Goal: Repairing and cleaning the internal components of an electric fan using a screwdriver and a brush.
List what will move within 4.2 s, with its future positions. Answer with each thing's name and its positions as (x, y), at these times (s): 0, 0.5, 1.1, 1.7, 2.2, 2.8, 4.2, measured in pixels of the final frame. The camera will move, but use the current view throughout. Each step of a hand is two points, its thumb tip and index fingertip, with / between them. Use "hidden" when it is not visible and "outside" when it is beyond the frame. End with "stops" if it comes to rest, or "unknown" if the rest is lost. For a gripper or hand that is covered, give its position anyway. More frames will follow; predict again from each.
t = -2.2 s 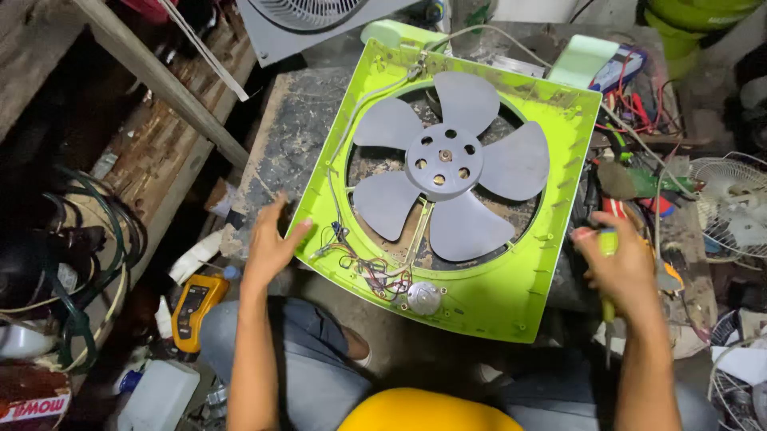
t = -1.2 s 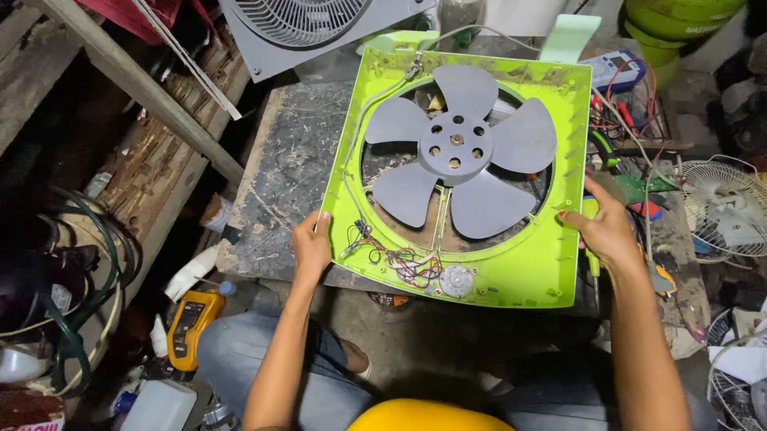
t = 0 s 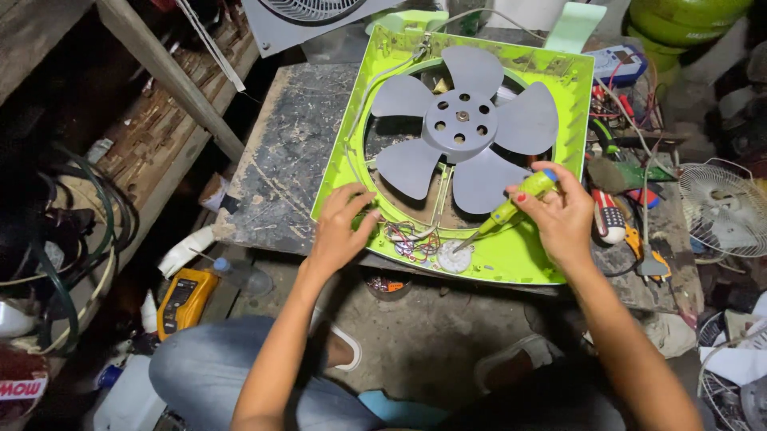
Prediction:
green screwdriver with blue cap: (503, 213) (530, 211) (533, 215) (530, 222) (499, 223) (505, 213) (499, 218)
left hand: (377, 211)/(377, 197) (400, 237)/(393, 211) (398, 234)/(391, 215) (399, 233)/(392, 216) (396, 235)/(391, 218) (451, 217)/(457, 206) (503, 228)/(504, 213)
right hand: (520, 197)/(540, 166) (549, 200)/(567, 173) (549, 206)/(570, 179) (535, 228)/(579, 196) (515, 214)/(512, 195) (517, 196)/(529, 178) (509, 205)/(512, 194)

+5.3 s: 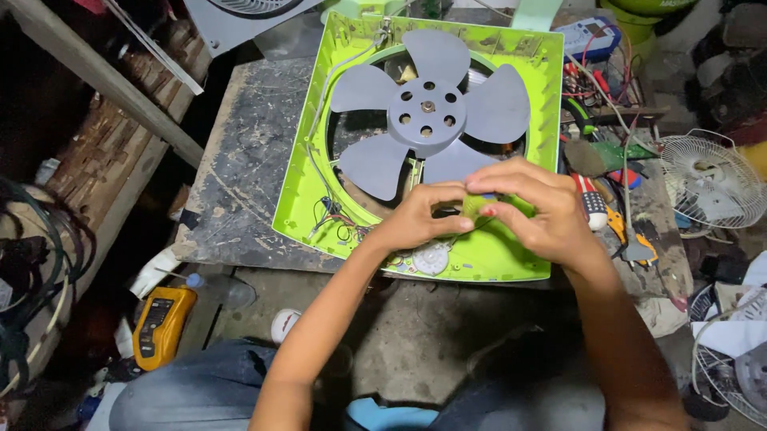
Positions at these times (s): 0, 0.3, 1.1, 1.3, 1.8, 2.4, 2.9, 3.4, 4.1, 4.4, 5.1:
green screwdriver with blue cap: (472, 211) (474, 207) (472, 205) (475, 205) (473, 200) (480, 206) (481, 210) (476, 206) (476, 211) (482, 211) (490, 200)
left hand: (474, 227)/(477, 214) (481, 231)/(471, 208) (479, 230)/(469, 212) (469, 220)/(473, 213) (479, 224)/(477, 202) (484, 230)/(485, 209) (481, 230)/(493, 216) (472, 232)/(478, 214) (476, 235)/(478, 216) (474, 229)/(477, 215) (439, 249)/(449, 239)
right hand: (483, 206)/(469, 189) (479, 199)/(476, 182) (479, 196)/(483, 175) (491, 193)/(482, 182) (488, 195)/(486, 168) (490, 199)/(490, 183) (496, 203)/(479, 183) (489, 204)/(483, 170) (496, 204)/(475, 185) (497, 208)/(478, 189) (508, 190)/(500, 148)

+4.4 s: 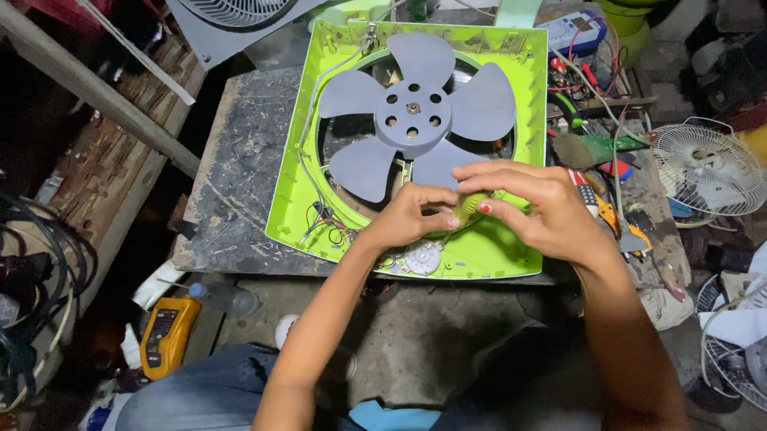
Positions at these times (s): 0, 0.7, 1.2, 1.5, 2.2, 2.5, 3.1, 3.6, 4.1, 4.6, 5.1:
green screwdriver with blue cap: (466, 210) (475, 199) (481, 199) (496, 189) (500, 188) (493, 195) (482, 200) (477, 203) (460, 216) stops
left hand: (462, 228)/(464, 214) (430, 249)/(440, 239) (432, 244)/(442, 243) (438, 249)/(439, 248) (440, 246)/(431, 244) (432, 246)/(431, 249) (422, 244)/(435, 245) (421, 243)/(437, 246) (421, 233)/(441, 229) (319, 174)/(320, 150) (296, 177)/(319, 161)
right hand: (477, 206)/(457, 188) (493, 188)/(482, 147) (494, 191)/(481, 149) (515, 178)/(510, 133) (521, 177)/(518, 132) (506, 183)/(500, 141) (491, 191)/(483, 152) (486, 195)/(475, 156) (456, 225)/(451, 194) (466, 205)/(458, 186) (487, 206)/(468, 179)

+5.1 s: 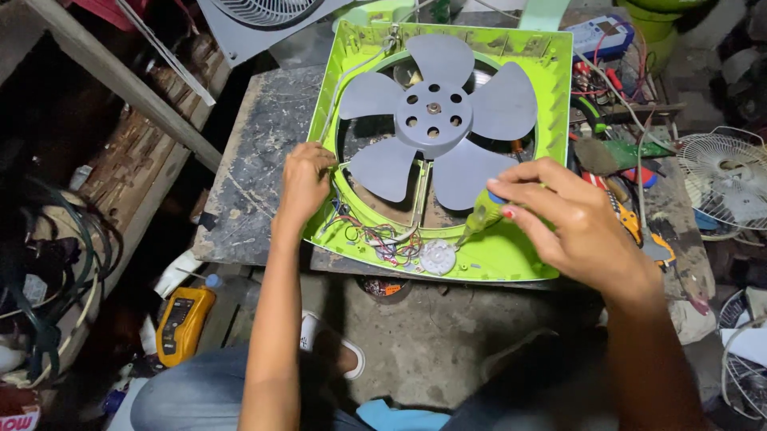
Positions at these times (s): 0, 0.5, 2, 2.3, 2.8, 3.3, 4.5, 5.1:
green screwdriver with blue cap: (481, 215) (476, 215) (497, 221) (499, 220) (496, 220) (471, 231) (476, 225) (474, 223)
left hand: (315, 175)/(339, 160) (330, 175)/(339, 162) stops
right hand: (508, 209)/(490, 181) (494, 209)/(482, 187) (511, 214)/(514, 186) (515, 209)/(522, 183) (507, 210)/(510, 181) (475, 238)/(467, 206) (484, 227)/(466, 199) (489, 220)/(462, 192)

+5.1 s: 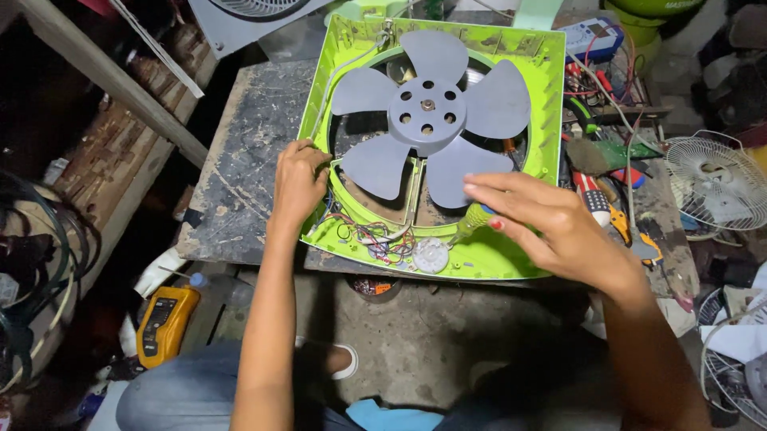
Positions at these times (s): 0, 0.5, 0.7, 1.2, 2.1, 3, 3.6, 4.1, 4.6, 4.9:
right hand: (487, 217)/(460, 189) (481, 203)/(462, 171) (480, 205)/(468, 180) (480, 206)/(468, 182) (467, 216)/(448, 196) (476, 207)/(466, 181) (487, 202)/(471, 174) (469, 216)/(458, 188) (465, 214)/(467, 172) (470, 213)/(479, 171)

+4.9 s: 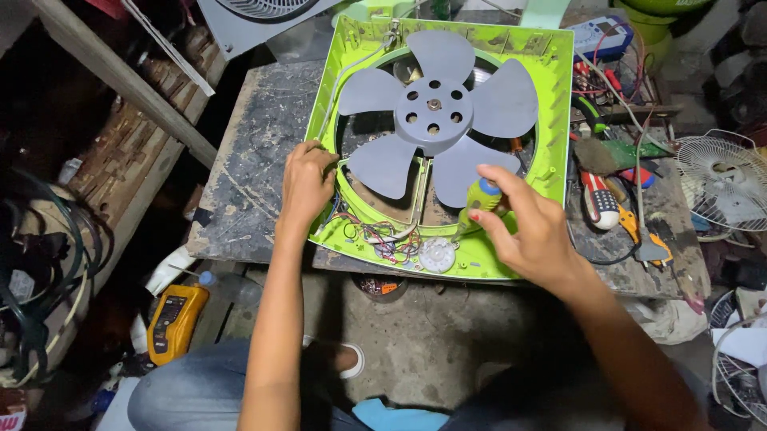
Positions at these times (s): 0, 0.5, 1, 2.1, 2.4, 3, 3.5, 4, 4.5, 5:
green screwdriver with blue cap: (475, 208) (473, 209) (466, 215) (483, 202) (490, 198) (491, 203) (490, 205) (498, 205) (505, 200) (504, 201)
left hand: (332, 174)/(337, 161) (331, 175)/(336, 162) (331, 175)/(335, 162) (335, 173)/(337, 158) (376, 245)/(380, 222) (377, 224)/(374, 221) (371, 254)/(372, 221) (381, 226)/(375, 217) (382, 246)/(378, 222) (383, 234)/(378, 225)
right hand: (476, 212)/(484, 171) (478, 212)/(486, 170) (471, 219)/(487, 176) (498, 192)/(511, 151) (510, 174)/(521, 143) (512, 179)/(520, 152) (511, 179)/(523, 154) (521, 181)/(531, 158) (534, 176)/(546, 152) (528, 176)/(542, 149)

